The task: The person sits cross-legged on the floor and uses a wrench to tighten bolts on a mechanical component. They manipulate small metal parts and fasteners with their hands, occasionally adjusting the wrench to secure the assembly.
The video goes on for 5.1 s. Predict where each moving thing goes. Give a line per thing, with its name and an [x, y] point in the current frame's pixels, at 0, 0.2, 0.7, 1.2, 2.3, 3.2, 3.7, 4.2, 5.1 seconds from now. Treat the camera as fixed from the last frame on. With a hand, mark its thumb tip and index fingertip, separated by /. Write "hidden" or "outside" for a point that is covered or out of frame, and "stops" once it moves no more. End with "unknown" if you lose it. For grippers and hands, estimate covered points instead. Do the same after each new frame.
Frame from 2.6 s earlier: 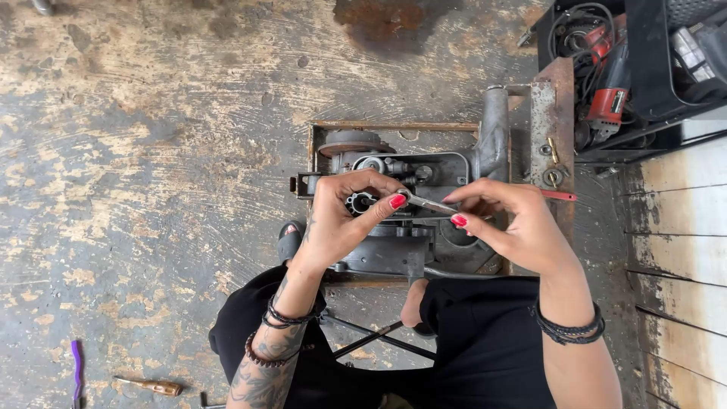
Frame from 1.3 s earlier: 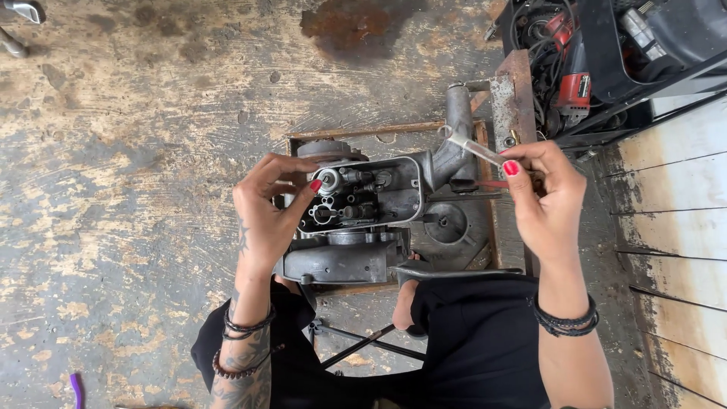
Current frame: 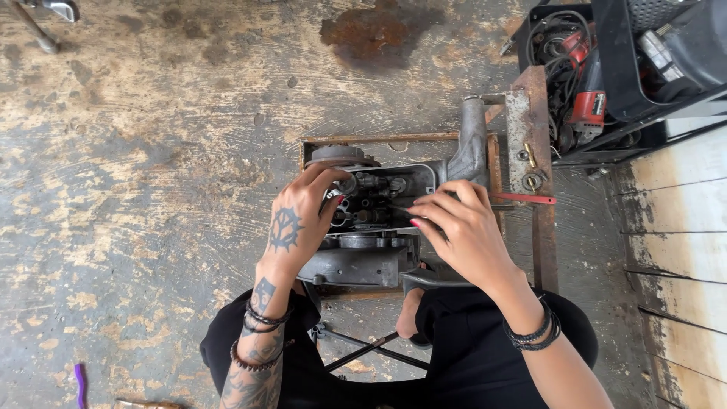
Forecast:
silver combination wrench: [400, 210] [410, 211] [410, 211] [410, 211] [402, 213] [388, 194] [479, 303] outside outside
small steel bolt: hidden hidden [543, 173] [559, 150] [416, 237] hidden hidden outside outside
left hand: [336, 198]/[346, 179] [337, 198]/[348, 181] [338, 192]/[349, 179] [382, 194]/[382, 179] [417, 242]/[409, 236] [381, 209]/[377, 194] [396, 366]/[392, 353] outside outside
right hand: [417, 218]/[413, 214] [479, 161]/[480, 150] [545, 180]/[547, 172] [559, 155]/[559, 150] [418, 235]/[419, 235] [398, 208]/[400, 207] [486, 312]/[478, 305] outside outside

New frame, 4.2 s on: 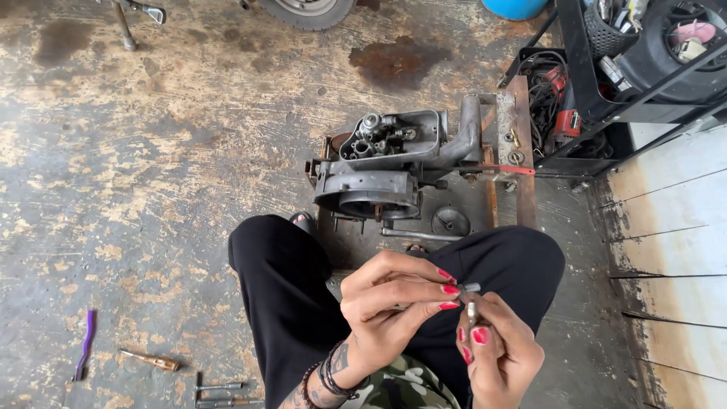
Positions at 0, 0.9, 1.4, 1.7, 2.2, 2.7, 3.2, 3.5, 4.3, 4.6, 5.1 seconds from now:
silver combination wrench: [471, 317] [474, 344] [477, 346] [480, 349] [483, 350] [479, 356] [465, 351] [468, 367] [438, 290] [425, 262] [459, 224]
small steel bolt: [468, 290] [480, 339] [484, 340] [486, 343] [484, 344] [483, 346] [471, 343] [476, 366] [438, 284] [394, 236] hidden
left hand: [448, 296]/[450, 290] [459, 347]/[461, 339] [460, 345]/[463, 334] [466, 354]/[465, 339] [459, 353]/[467, 341] [435, 340]/[459, 354] [431, 325]/[445, 326] [445, 360]/[448, 346] [423, 291]/[420, 280] [387, 241]/[396, 246] [396, 179]/[399, 175]
right hand: [476, 326]/[462, 300] [482, 358]/[471, 344] [488, 363]/[471, 347] [486, 366]/[473, 348] [485, 365]/[473, 350] [482, 373]/[475, 358] [463, 361]/[469, 352] [471, 380]/[474, 359] [441, 298]/[429, 293] [428, 263]/[421, 260] [464, 226]/[450, 215]

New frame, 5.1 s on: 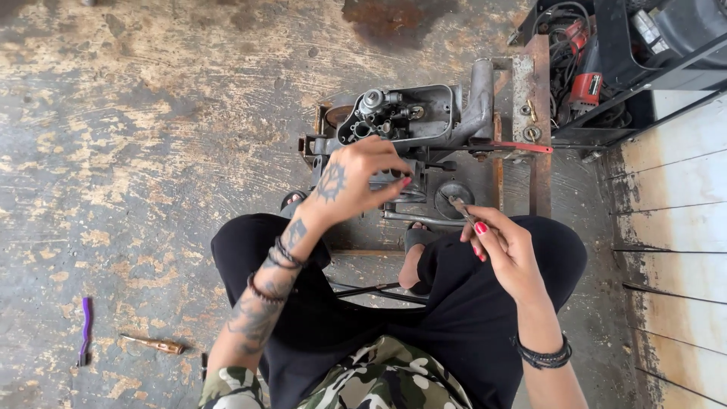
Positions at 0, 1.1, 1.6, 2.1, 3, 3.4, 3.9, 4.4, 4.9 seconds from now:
silver combination wrench: [473, 220] [436, 187] [433, 182] [429, 183] [428, 181] [430, 180] [447, 182] [430, 180] [430, 179]
left hand: [405, 178]/[409, 173] [398, 168]/[405, 163] [397, 163]/[404, 161] [394, 166]/[397, 165] [400, 162]/[398, 163] [397, 158]/[398, 159] [400, 162]/[397, 164] stops
right hand: [479, 227]/[464, 213] [436, 189]/[425, 177] [429, 183]/[418, 172] [424, 183]/[414, 173] [424, 180]/[416, 170] [428, 180]/[420, 172] [442, 183]/[434, 172] [425, 181]/[417, 173] [424, 179]/[418, 172]

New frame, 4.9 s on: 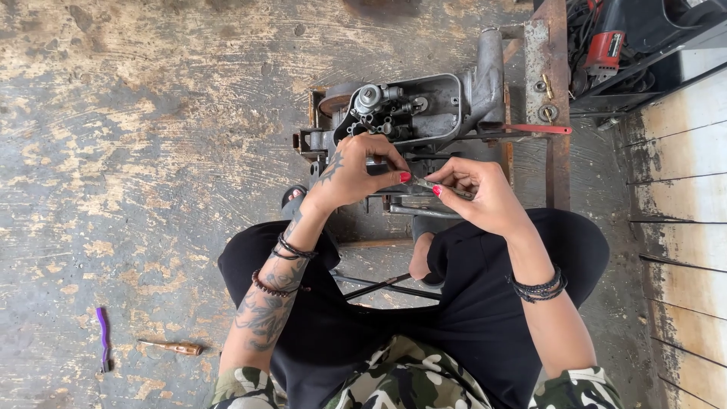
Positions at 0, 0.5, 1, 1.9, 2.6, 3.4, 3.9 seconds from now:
silver combination wrench: [442, 189] [437, 198] [437, 199] [418, 209] [440, 192] [464, 171] [476, 140]
right hand: [436, 189]/[428, 181] [432, 198]/[423, 189] [431, 198]/[423, 189] [421, 215]/[417, 204] [428, 187]/[425, 184] [452, 177]/[437, 164] [474, 142]/[463, 125]

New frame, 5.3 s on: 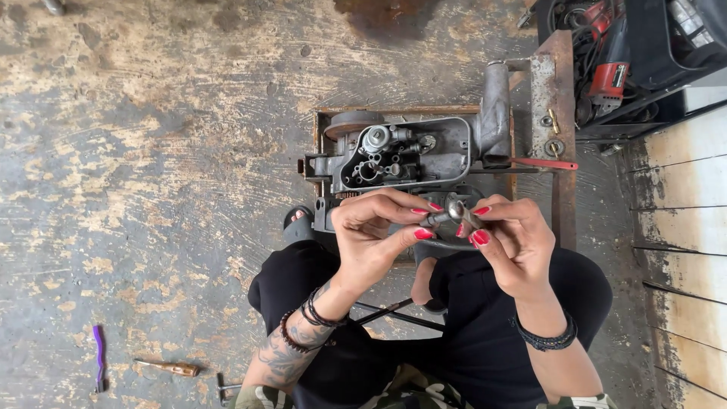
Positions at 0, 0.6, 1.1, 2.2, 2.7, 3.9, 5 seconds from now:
silver combination wrench: [469, 220] [454, 230] [456, 236] [432, 244] [436, 235] [450, 233] [458, 225]
small steel bolt: [438, 217] [444, 223] [456, 227] [428, 231] [432, 222] [422, 229] [426, 228]
left hand: [435, 231]/[424, 219] [434, 233]/[423, 221] [442, 238]/[431, 230] [410, 248]/[412, 234] [404, 226]/[416, 234] [433, 251]/[428, 218] [428, 241]/[424, 219]
right hand: [477, 232]/[482, 215] [459, 240]/[465, 228] [463, 241]/[470, 230] [440, 257]/[439, 245] [443, 244]/[441, 229] [463, 230]/[456, 223] [461, 222]/[471, 226]

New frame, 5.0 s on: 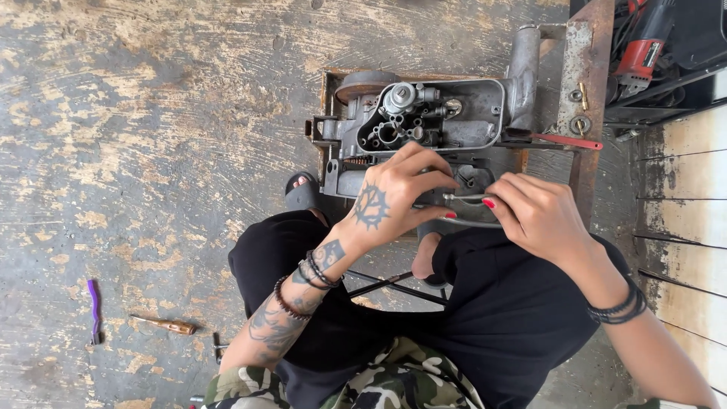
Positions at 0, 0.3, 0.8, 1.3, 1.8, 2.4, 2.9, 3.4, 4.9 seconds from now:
silver combination wrench: [482, 197] [480, 195] [482, 197] [484, 196] [487, 200] [491, 192] [492, 192] [487, 193] [469, 187]
left hand: [450, 211]/[449, 187] [451, 210]/[447, 187] [458, 210]/[454, 189] [457, 212]/[451, 192] [462, 211]/[456, 192] [465, 206]/[460, 183] [469, 215]/[461, 186] [463, 214]/[450, 188] [436, 192]/[440, 190]
right hand: [486, 193]/[494, 199] [483, 193]/[493, 199] [487, 198]/[494, 199] [492, 197]/[515, 198] [493, 200]/[514, 201] [504, 190]/[516, 192] [504, 190]/[510, 193] [498, 192]/[507, 193] [473, 187]/[478, 182]

